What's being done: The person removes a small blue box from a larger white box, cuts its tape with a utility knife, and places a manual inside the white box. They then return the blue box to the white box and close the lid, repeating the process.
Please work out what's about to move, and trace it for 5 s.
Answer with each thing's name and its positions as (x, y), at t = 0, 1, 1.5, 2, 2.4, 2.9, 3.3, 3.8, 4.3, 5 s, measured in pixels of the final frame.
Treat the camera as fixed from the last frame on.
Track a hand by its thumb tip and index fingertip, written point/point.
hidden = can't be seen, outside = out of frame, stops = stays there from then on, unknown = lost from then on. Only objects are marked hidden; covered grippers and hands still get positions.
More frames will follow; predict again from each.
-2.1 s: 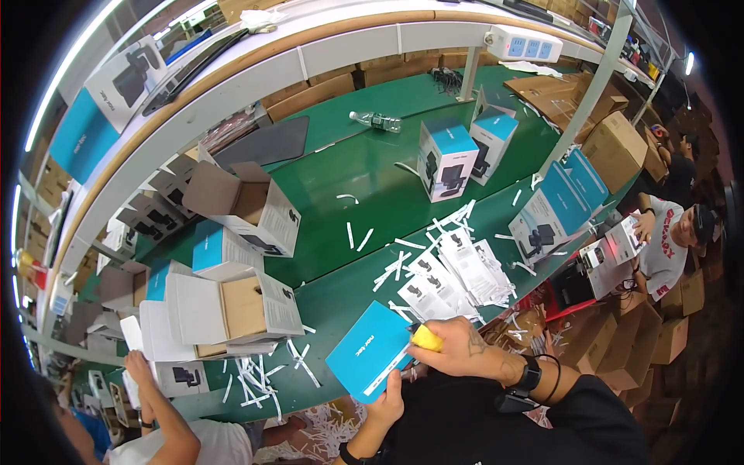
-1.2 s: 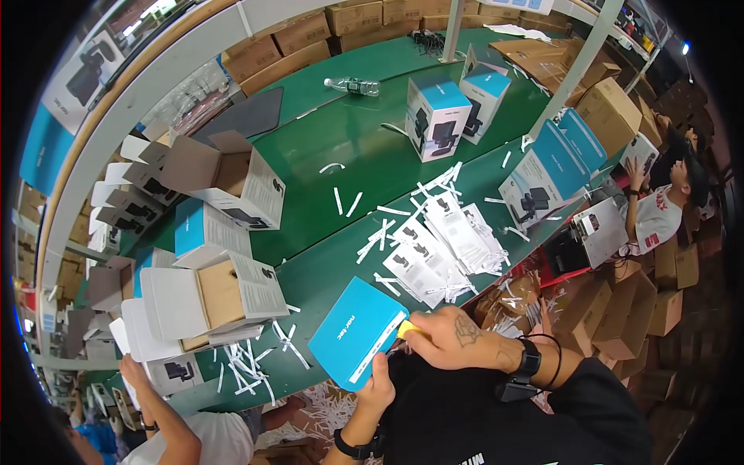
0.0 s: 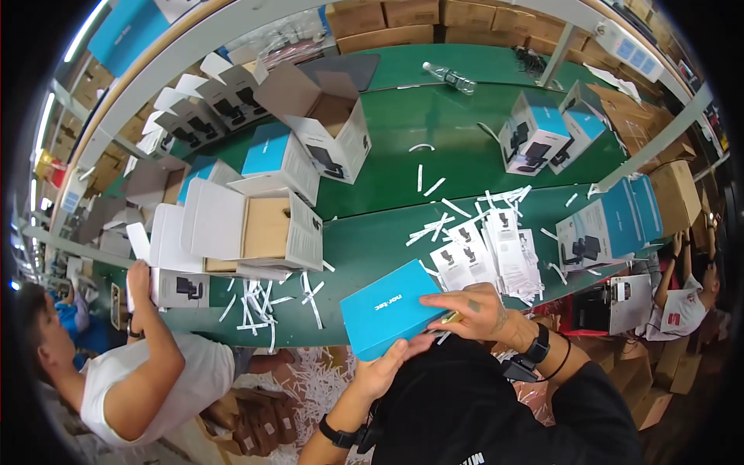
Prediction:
yellow utility knife: (449, 317) (453, 340) (448, 344) (441, 334) (500, 296) (518, 258) (535, 267) (488, 299) (412, 292) (439, 307)
blue and white product box: (393, 309) (394, 313) (392, 311) (409, 311) (444, 211) (483, 128) (483, 141) stops
blue and white product box: (325, 128) (325, 128) (325, 128) (325, 128) (325, 128) (325, 128) (449, 101) (429, 233) (313, 328) (370, 290)
white paper manual: hidden hidden hidden hidden hidden (522, 255) (530, 247) (444, 286) (411, 316) hidden
left hand: (404, 347)/(414, 328) (387, 359)/(383, 327) (418, 349)/(409, 309) (395, 351)/(389, 293) (405, 255)/(397, 196) (436, 119)/(417, 101) (367, 149)/(359, 142) (409, 319)/(407, 312) (388, 313)/(376, 285) (411, 340)/(391, 296)
right hand: (434, 329)/(428, 303) (445, 336)/(441, 330) (441, 335)/(435, 332) (435, 343)/(427, 328) (485, 302)/(485, 288) (506, 263)/(518, 259) (528, 263)/(529, 269) (482, 301)/(474, 276) (403, 307)/(399, 295) (422, 315)/(439, 300)

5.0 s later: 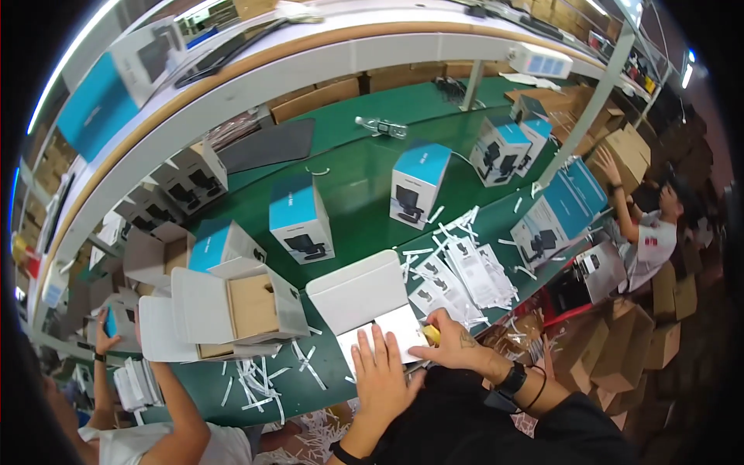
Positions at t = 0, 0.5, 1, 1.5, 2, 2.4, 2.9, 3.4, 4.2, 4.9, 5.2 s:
yellow utility knife: (431, 335) (436, 324) (421, 325) (447, 332) (431, 314) (477, 307) (368, 347) (352, 352) (469, 350) (462, 378) (448, 355)
blue and white product box: (378, 331) (378, 333) (377, 330) (376, 332) (379, 329) (385, 333) (381, 337) (386, 331) (405, 344) (397, 346) (389, 345)
right hand: (419, 346)/(430, 330) (441, 327)/(433, 322) (426, 332)/(426, 324) (439, 340)/(440, 328) (416, 332)/(418, 314) (467, 324)/(471, 315) (372, 350)/(372, 341) (352, 362)/(355, 350) (459, 361)/(458, 352) (451, 367)/(447, 374) (441, 365)/(442, 358)

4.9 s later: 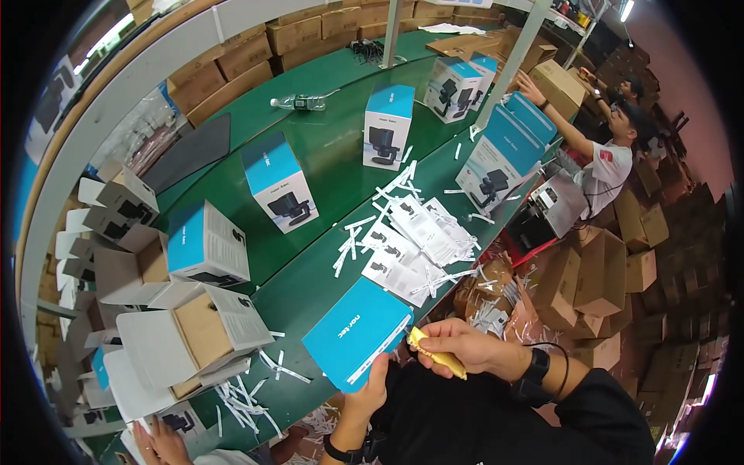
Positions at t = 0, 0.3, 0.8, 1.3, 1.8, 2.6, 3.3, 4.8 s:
yellow utility knife: (437, 353) (413, 332) (471, 298) (387, 323) (397, 308) (401, 328) (406, 336) (433, 238)
blue and white product box: (358, 332) (350, 337) (348, 339) (333, 342) (347, 331) (345, 321) (343, 298) (313, 151)
blue and white product box: (139, 267) (139, 267) (139, 267) (139, 267) (139, 267) (139, 267) (139, 267) (197, 221)
left hand: (377, 354)/(379, 343) (379, 351)/(381, 337) (386, 354)/(384, 345) (369, 350)/(367, 343) (379, 373)/(369, 361) (349, 373)/(341, 354) (377, 349)/(354, 304) (207, 237)/(201, 209)
right hand: (421, 344)/(419, 352) (409, 346)/(408, 337) (438, 315)/(442, 312) (384, 344)/(360, 321) (389, 326)/(374, 303) (401, 331)/(386, 322) (398, 333)/(382, 333) (424, 247)/(420, 247)

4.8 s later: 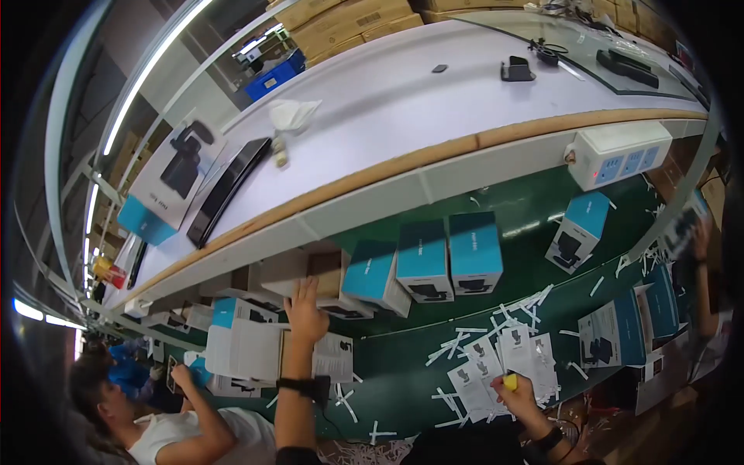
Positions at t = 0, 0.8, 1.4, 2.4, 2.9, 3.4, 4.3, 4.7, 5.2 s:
yellow utility knife: (510, 381) (492, 371) (488, 448) (340, 453) (403, 409) (418, 415) (395, 418) (451, 400) (436, 413)
blue and white product box: (323, 285) (363, 399) (365, 408) (361, 409) (365, 412) stops
white paper manual: (488, 370) (477, 377) (459, 429) (313, 432) hidden hidden hidden hidden hidden
left hand: (325, 302)/(327, 280) (345, 439)/(349, 440) (354, 446)/(333, 416) (283, 419)/(284, 403) (371, 439)/(344, 415) (401, 439)/(379, 411) (400, 439)/(378, 411) (399, 438)/(377, 415) (395, 438)/(377, 421)
right hand: (497, 386)/(496, 384) (478, 385)/(494, 369) (450, 435)/(464, 431) (340, 451)/(337, 448) (392, 414)/(402, 395) (414, 423)/(419, 416) (401, 426)/(406, 416) (432, 414)/(444, 406) (422, 430)/(429, 421)

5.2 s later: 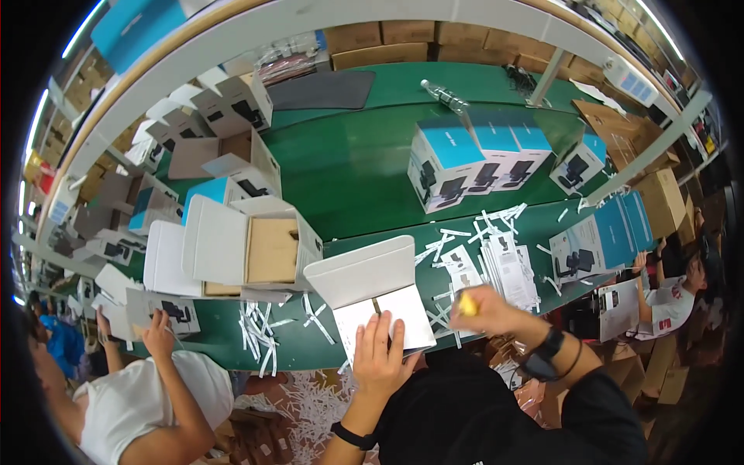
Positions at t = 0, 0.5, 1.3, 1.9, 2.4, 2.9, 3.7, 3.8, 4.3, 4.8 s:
yellow utility knife: (467, 303) (373, 322) (338, 326) (333, 322) (331, 330) (402, 247) (439, 367) (432, 360) (428, 353) (423, 346)
blue and white product box: (381, 314) (372, 313) (376, 306) (372, 307) (367, 302) (370, 319) (385, 327) (385, 332) stops
left hand: (417, 345)/(398, 323) (414, 348)/(406, 339) (410, 353)/(407, 346) (410, 352)/(405, 348) (412, 354)/(406, 346) (412, 352)/(405, 341) (390, 351)/(394, 337) (390, 352)/(394, 338) (395, 354)/(399, 340) (394, 359)/(396, 347)
right hand: (455, 326)/(457, 317) (380, 326)/(373, 308) (344, 336)/(346, 319) (340, 330)/(343, 316) (345, 335)/(345, 321) (403, 275)/(397, 251) (434, 372)/(430, 381) (429, 369)/(426, 377) (420, 364)/(419, 363) (411, 357)/(424, 349)

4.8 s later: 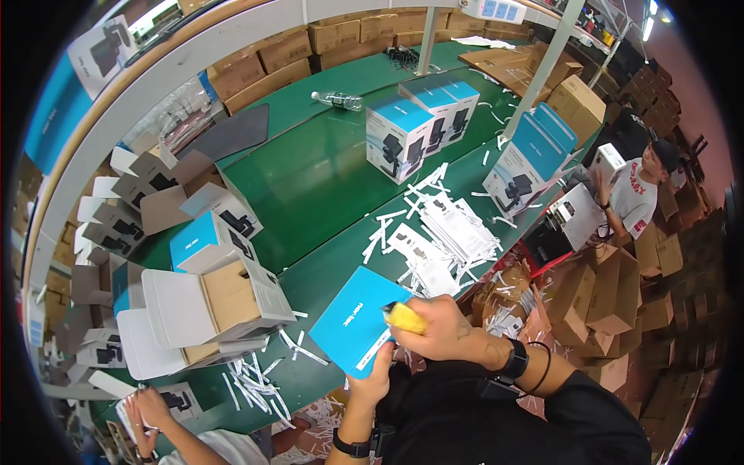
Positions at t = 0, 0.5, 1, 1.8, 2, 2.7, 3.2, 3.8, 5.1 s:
yellow utility knife: (405, 317) (418, 319) (418, 328) (421, 336) (422, 333) (470, 226) (479, 208) (429, 181) (415, 323)
blue and white product box: (360, 322) (362, 326) (367, 315) (364, 315) (373, 303) (361, 117) (371, 112) stops
blue and white product box: (207, 203) (207, 203) (207, 203) (207, 203) (207, 203) (207, 203) (288, 148) (388, 156) (357, 283)
white paper manual: hidden hidden hidden hidden hidden (452, 234) (466, 208) (402, 151) hidden
left hand: (386, 343)/(382, 332) (387, 361)/(384, 349) (373, 361)/(352, 331) (399, 350)/(385, 316) (387, 346)/(358, 296) (362, 142)/(328, 123) (266, 151)/(256, 142) (359, 229)/(359, 212) (173, 401)/(166, 383)
right hand: (399, 332)/(406, 319) (413, 335)/(404, 309) (415, 333)/(408, 317) (414, 332)/(407, 323) (414, 332)/(409, 322) (465, 238)/(469, 227) (472, 220)/(472, 202) (415, 189)/(418, 163) (405, 333)/(397, 323)

